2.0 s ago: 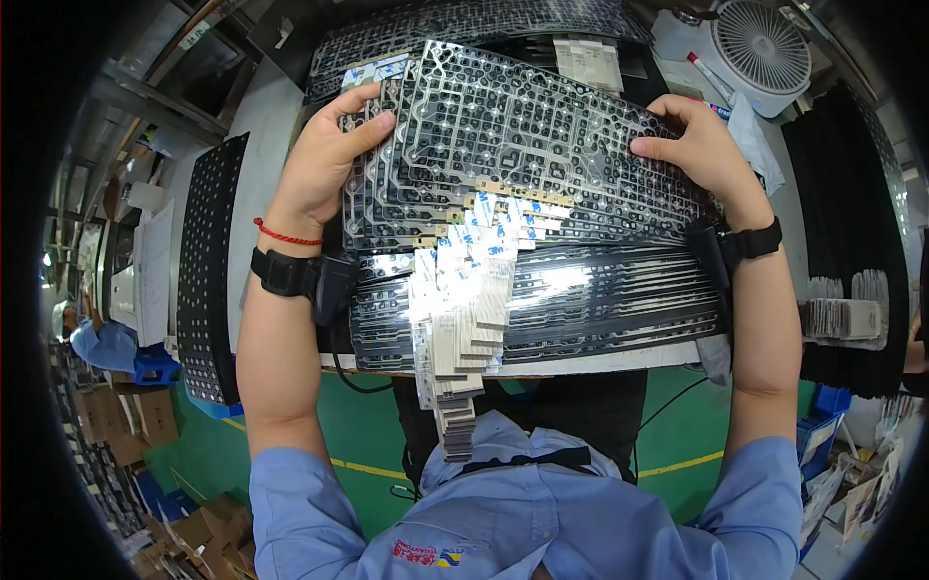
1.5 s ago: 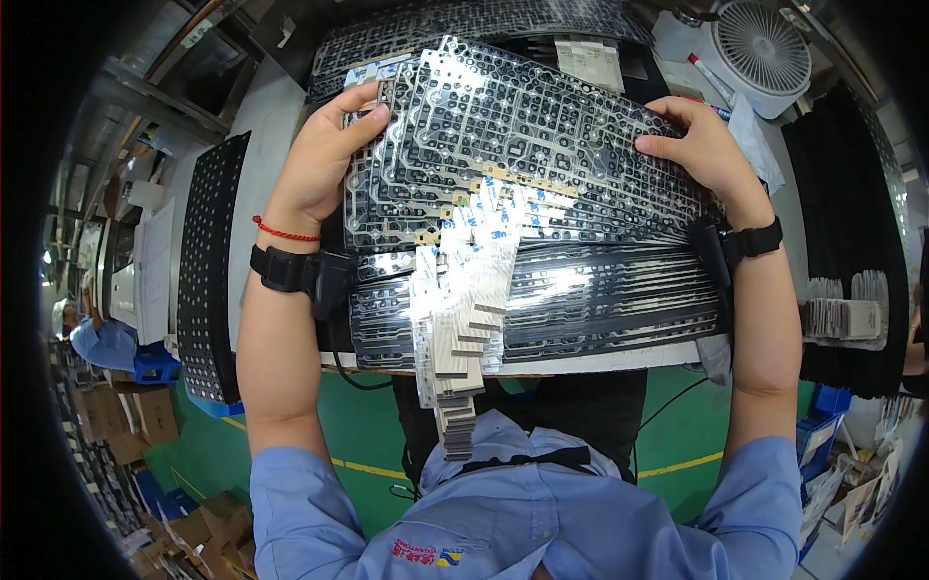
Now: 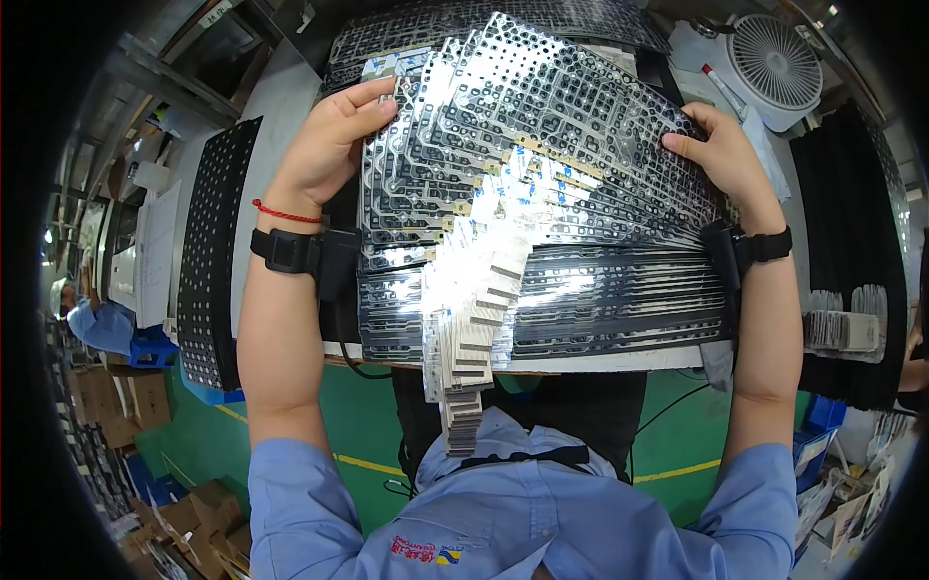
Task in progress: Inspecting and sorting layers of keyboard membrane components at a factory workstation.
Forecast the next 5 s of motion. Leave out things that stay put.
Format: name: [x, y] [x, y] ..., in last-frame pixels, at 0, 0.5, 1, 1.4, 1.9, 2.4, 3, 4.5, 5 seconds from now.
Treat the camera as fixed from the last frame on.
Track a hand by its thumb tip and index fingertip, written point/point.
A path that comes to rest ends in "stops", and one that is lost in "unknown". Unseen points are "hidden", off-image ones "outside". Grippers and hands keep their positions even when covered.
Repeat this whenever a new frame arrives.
bunch of keyboard membrane sheets: [549, 145] [553, 144] [553, 143] [560, 115] [533, 128] [495, 55] [485, 33] [504, 15] [504, 15]
bunch of keyboard membrane sheets: hidden hidden hidden hidden [543, 195] [543, 195] [543, 195] [540, 175] [543, 163]
left hand: [392, 107]/[413, 88] [390, 104]/[411, 90] [394, 102]/[406, 90] [382, 87]/[414, 101] [411, 109]/[421, 87] [339, 85]/[345, 76] [339, 80]/[345, 74] [400, 111]/[419, 78] [411, 117]/[432, 96]
right hand: [662, 139]/[667, 132] [671, 137]/[674, 130] [672, 137]/[676, 133] [684, 126]/[686, 122] [641, 132]/[647, 87] [659, 136]/[658, 125] [655, 127]/[661, 96] [646, 166]/[649, 134] [647, 161]/[649, 127]

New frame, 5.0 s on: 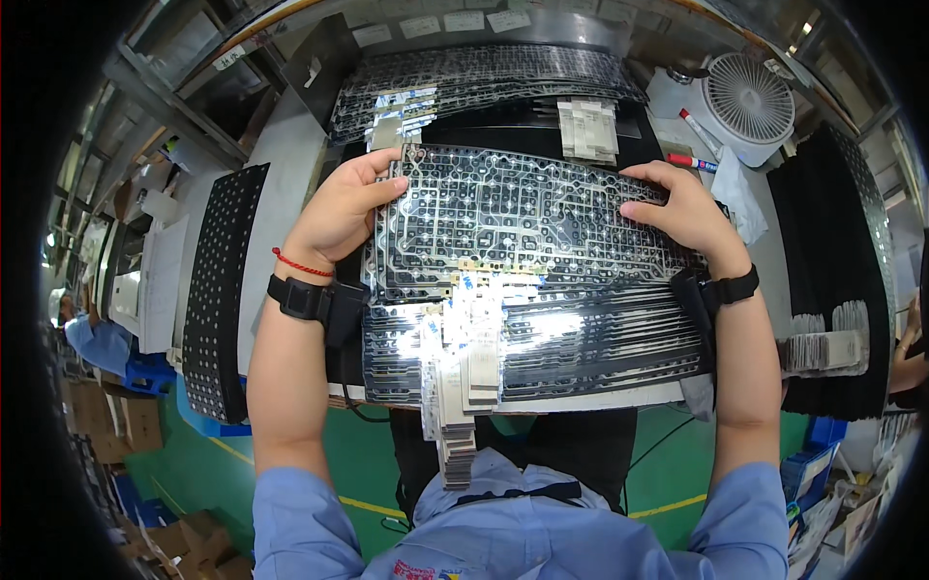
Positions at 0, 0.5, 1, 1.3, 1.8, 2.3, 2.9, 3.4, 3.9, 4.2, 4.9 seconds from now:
bunch of keyboard membrane sheets: [530, 217] [529, 216] [533, 213] [530, 212] [534, 205] [536, 202] [540, 195] [540, 193] stops
left hand: [409, 179]/[429, 158] [415, 173]/[430, 166] [411, 169]/[429, 152] [407, 166]/[426, 148] [403, 166]/[427, 146] [405, 164]/[426, 148] [401, 166]/[426, 148] [403, 166]/[419, 145] [397, 163]/[414, 142] stops
right hand: [625, 212]/[628, 179] [625, 214]/[630, 185] [627, 210]/[627, 170] [625, 213]/[630, 176] [632, 206]/[638, 181] [633, 206]/[639, 178] [640, 200]/[646, 179] [640, 199]/[645, 175] [643, 197]/[645, 166] [647, 193]/[649, 160] [651, 192]/[652, 160]

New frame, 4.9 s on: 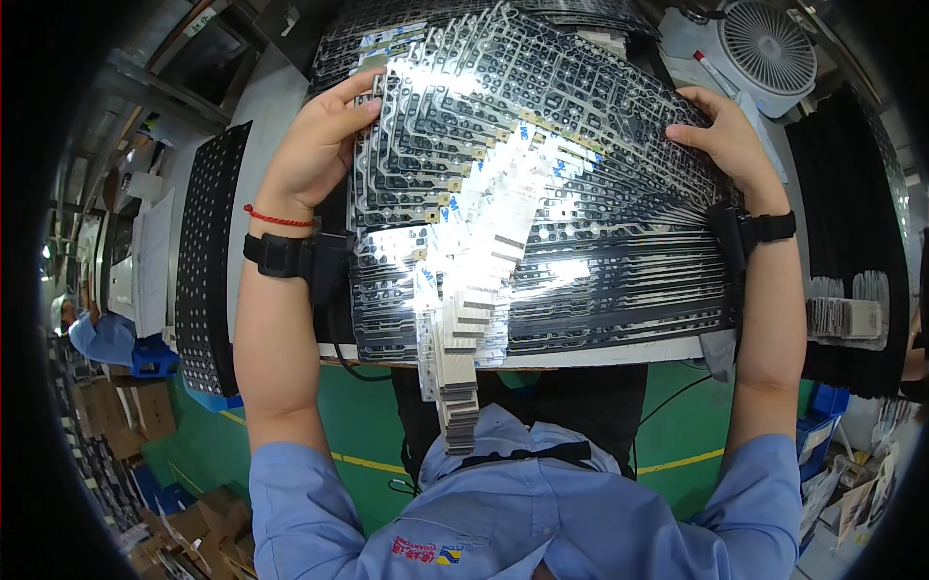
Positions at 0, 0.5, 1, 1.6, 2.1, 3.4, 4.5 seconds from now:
bunch of keyboard membrane sheets: [549, 123] [550, 127] [550, 129] [530, 133] [485, 14] [480, 4] [480, 4]
bunch of keyboard membrane sheets: hidden hidden hidden hidden [534, 190] [535, 155] [533, 156]
left hand: [379, 98]/[400, 78] [371, 94]/[395, 79] [365, 85]/[395, 84] [407, 120]/[422, 111] [325, 75]/[333, 62] [371, 100]/[395, 70] [384, 113]/[408, 93]
right hand: [666, 130]/[666, 98] [670, 129]/[671, 98] [673, 128]/[675, 98] [627, 146]/[631, 96] [688, 84]/[692, 70] [638, 150]/[638, 120] [642, 149]/[641, 122]

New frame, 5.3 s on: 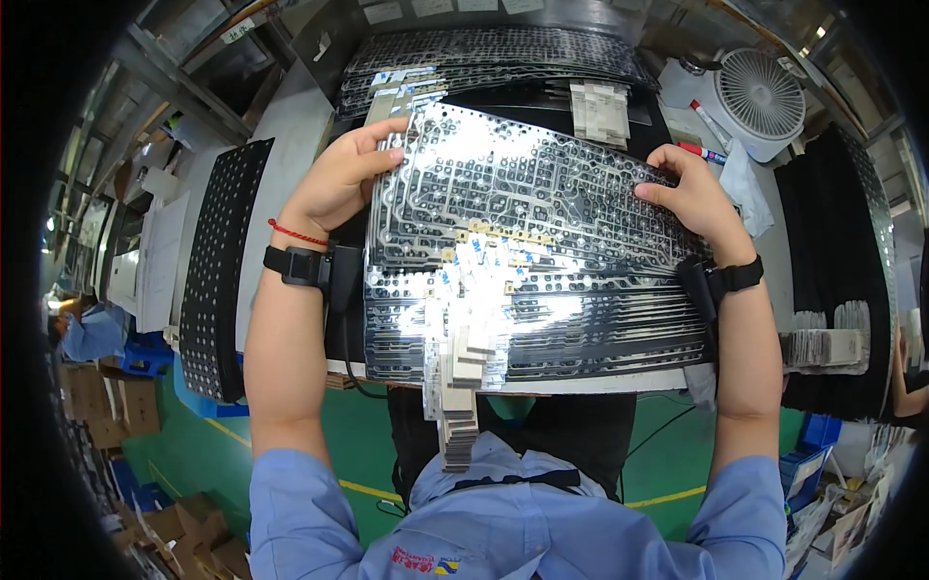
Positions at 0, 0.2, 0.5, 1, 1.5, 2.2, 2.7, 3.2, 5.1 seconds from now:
bunch of keyboard membrane sheets: [534, 196] [534, 194] [533, 198] [530, 196] [534, 191] [537, 181] [540, 176] [541, 173] [550, 155]
left hand: [407, 149]/[427, 131] [406, 147]/[430, 132] [406, 147]/[428, 126] [403, 148]/[423, 123] [401, 146]/[419, 122] [401, 139]/[419, 121] [396, 137]/[413, 121] [393, 127]/[413, 115] [393, 126]/[417, 125]

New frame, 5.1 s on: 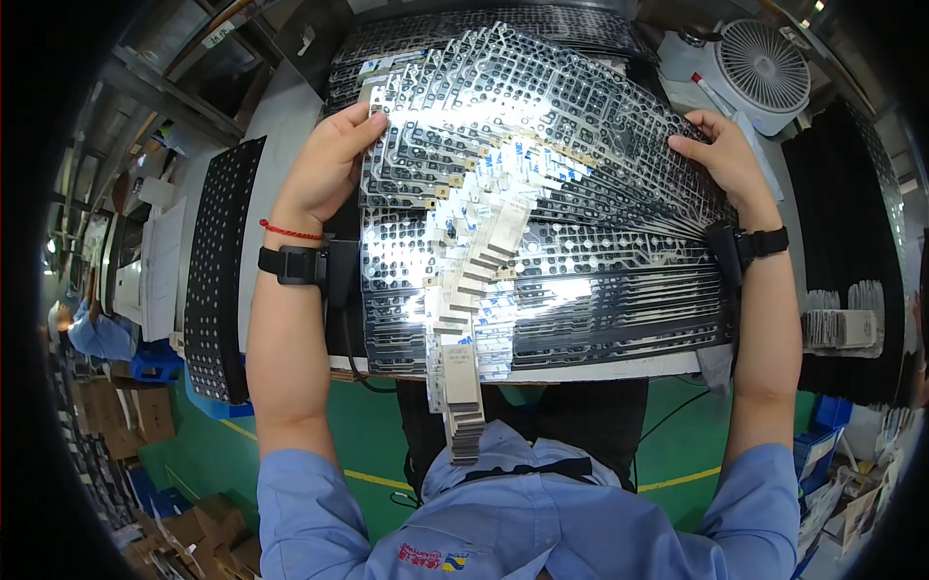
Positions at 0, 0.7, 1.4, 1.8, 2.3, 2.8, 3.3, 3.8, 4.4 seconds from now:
bunch of keyboard membrane sheets: [549, 133] [552, 123] [553, 114] [517, 130] [487, 31] stops
bunch of keyboard membrane sheets: [537, 246] [537, 246] [537, 246] [537, 246] [537, 246] [525, 211] [537, 178] [539, 179] [541, 171]
left hand: [382, 112]/[408, 110] [379, 109]/[403, 105] [398, 124]/[410, 119] [388, 118]/[397, 102] [315, 90]/[322, 87] [312, 92]/[334, 84] [399, 130]/[425, 98] [411, 138]/[430, 107] [401, 137]/[422, 106]
right hand: [672, 139]/[672, 128] [675, 134]/[677, 124] [675, 131]/[676, 119] [629, 141]/[634, 103] [641, 160]/[642, 134] [638, 191]/[641, 161] [641, 177]/[640, 145] stops

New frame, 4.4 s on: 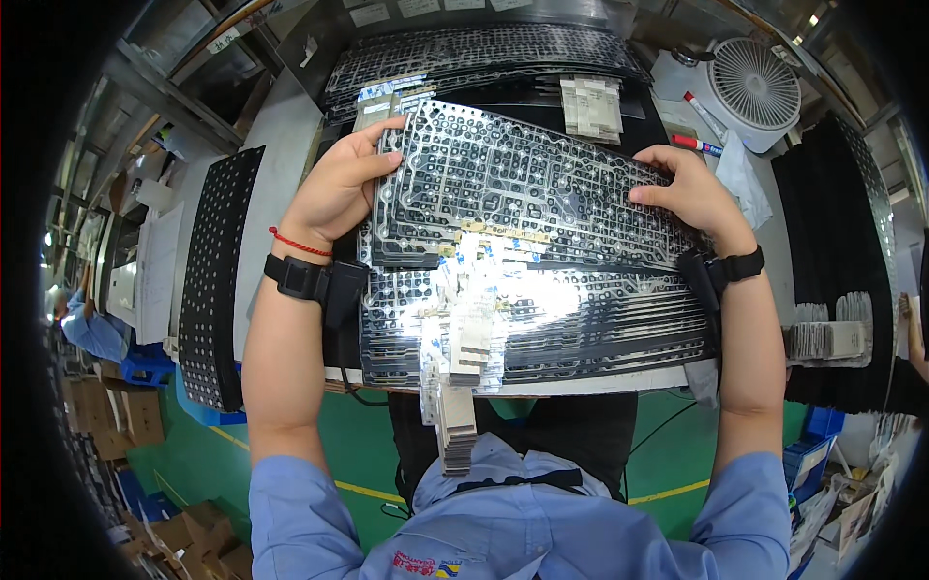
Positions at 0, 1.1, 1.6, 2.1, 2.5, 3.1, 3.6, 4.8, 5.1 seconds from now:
bunch of keyboard membrane sheets: [534, 191] [538, 186] [537, 181] [536, 179] [533, 181] [535, 178] [541, 169] [538, 168] [542, 162]
left hand: [399, 154]/[420, 124] [416, 157]/[423, 124] [411, 155]/[418, 118] [401, 142]/[420, 118] [392, 130]/[418, 114] [395, 135]/[416, 116] [395, 137]/[414, 113] [390, 134]/[408, 107] [389, 136]/[404, 109]
right hand: [632, 198]/[632, 169] [634, 191]/[635, 164] [634, 192]/[634, 162] [633, 186]/[637, 161] [633, 189]/[642, 169] [631, 187]/[637, 164] [637, 182]/[642, 162] [644, 179]/[651, 164] [649, 177]/[656, 164]

